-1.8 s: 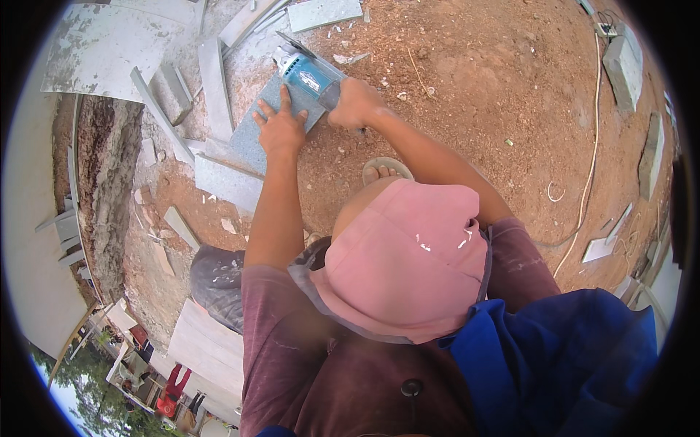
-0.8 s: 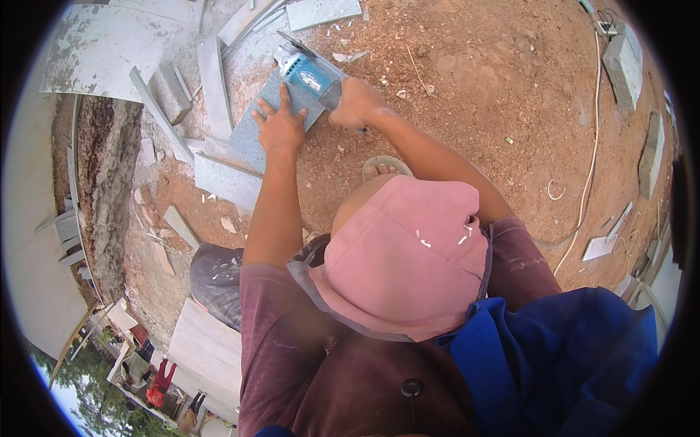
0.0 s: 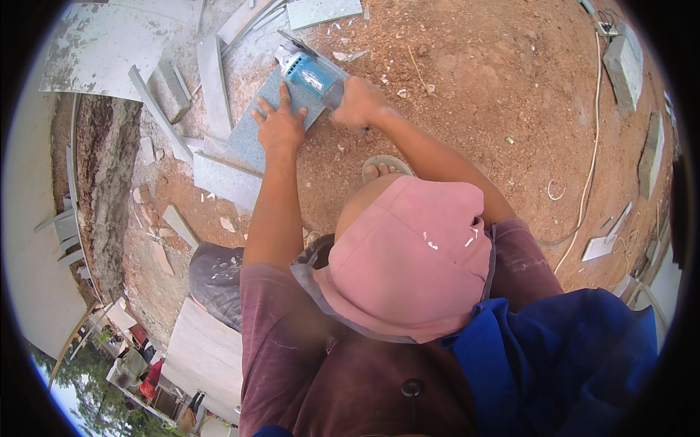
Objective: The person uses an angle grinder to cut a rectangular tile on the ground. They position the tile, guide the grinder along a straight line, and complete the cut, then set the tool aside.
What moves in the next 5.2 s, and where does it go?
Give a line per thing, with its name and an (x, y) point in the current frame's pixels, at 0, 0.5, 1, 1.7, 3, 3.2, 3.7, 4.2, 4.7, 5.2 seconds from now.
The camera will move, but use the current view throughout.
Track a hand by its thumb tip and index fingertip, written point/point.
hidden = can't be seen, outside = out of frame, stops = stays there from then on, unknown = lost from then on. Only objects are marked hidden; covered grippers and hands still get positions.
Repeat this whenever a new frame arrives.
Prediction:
right hand: (343, 114)/(351, 103) (341, 114)/(350, 102) (345, 118)/(354, 104) (347, 117)/(354, 105) (350, 120)/(356, 106) (351, 120)/(358, 106) stops

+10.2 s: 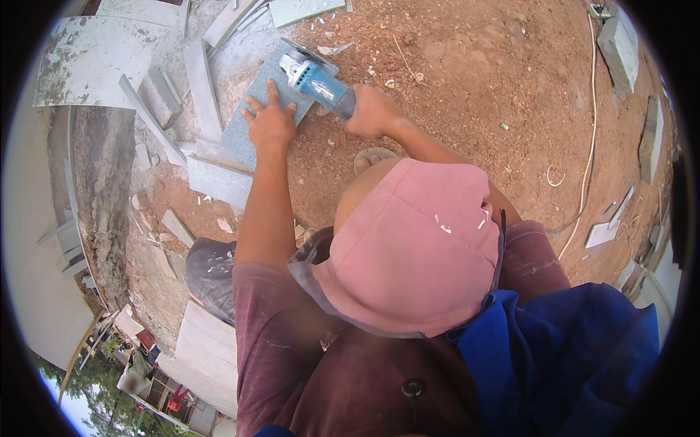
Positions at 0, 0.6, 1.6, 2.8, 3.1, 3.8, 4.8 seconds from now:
right hand: (353, 121)/(358, 107) (351, 125)/(360, 109) (349, 127)/(360, 111) (357, 130)/(364, 114) (358, 131)/(364, 115) stops

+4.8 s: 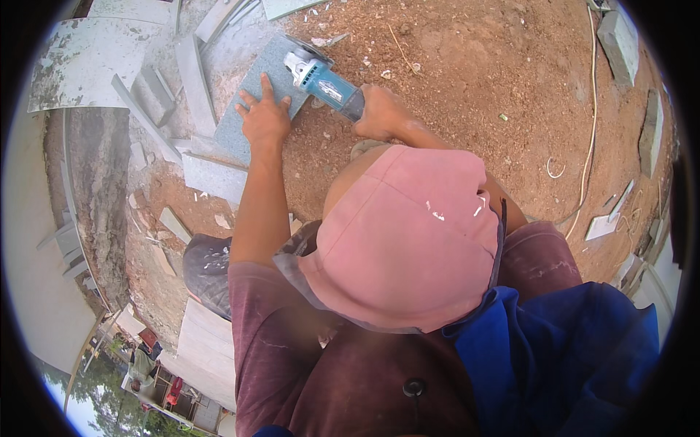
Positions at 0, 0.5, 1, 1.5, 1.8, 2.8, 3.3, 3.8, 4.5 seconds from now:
teal angle grinder: (323, 82) (322, 82) (322, 82) (323, 84) (325, 85) (326, 86) (325, 88) (328, 91) (302, 80)
right hand: (358, 127)/(365, 106) (357, 128)/(364, 107) (357, 127)/(364, 107) (358, 129)/(364, 109) (358, 130)/(364, 110) (358, 133)/(365, 109) (356, 134)/(363, 112) (359, 138)/(365, 115) (341, 128)/(349, 99)

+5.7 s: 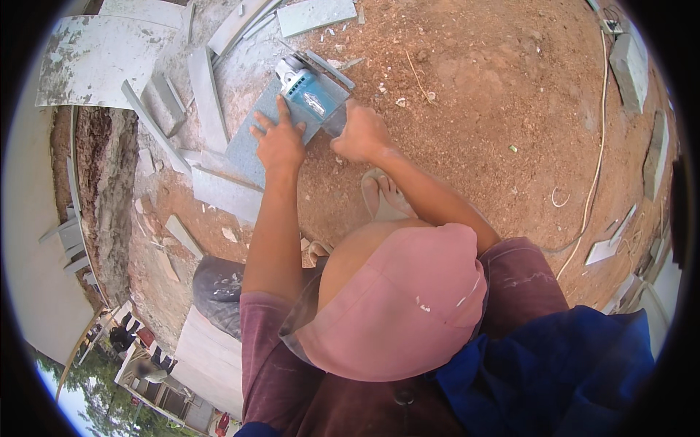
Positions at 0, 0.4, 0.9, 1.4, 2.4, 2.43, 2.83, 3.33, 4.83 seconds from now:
teal angle grinder: (312, 93) (325, 102) (342, 119) (326, 104) (332, 106) (329, 104) (312, 91) (353, 127) (427, 65)
right hand: (341, 140)/(352, 115) (351, 151)/(362, 128) (376, 167)/(383, 142) (360, 150)/(367, 129) (364, 153)/(371, 130) (361, 151)/(368, 128) (343, 138)/(352, 115) (377, 175)/(387, 150) (406, 116)/(424, 99)

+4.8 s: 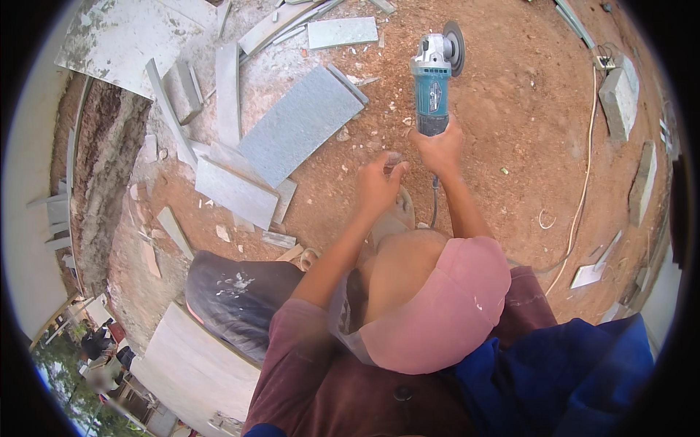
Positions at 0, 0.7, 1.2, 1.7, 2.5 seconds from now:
teal angle grinder: (433, 87) (471, 69) (459, 66) (453, 68) (454, 70)
blue-grey rectangular stone tile: (297, 129) (297, 129) (297, 129) (309, 115) (281, 130)
left hand: (400, 165)/(394, 158) (311, 161)/(272, 107) (317, 166)/(281, 103) (320, 155)/(295, 91) (302, 200)/(251, 115)
right hand: (410, 130)/(428, 118) (466, 106)/(491, 102) (460, 101)/(487, 94) (454, 106)/(479, 97) (456, 106)/(479, 96)

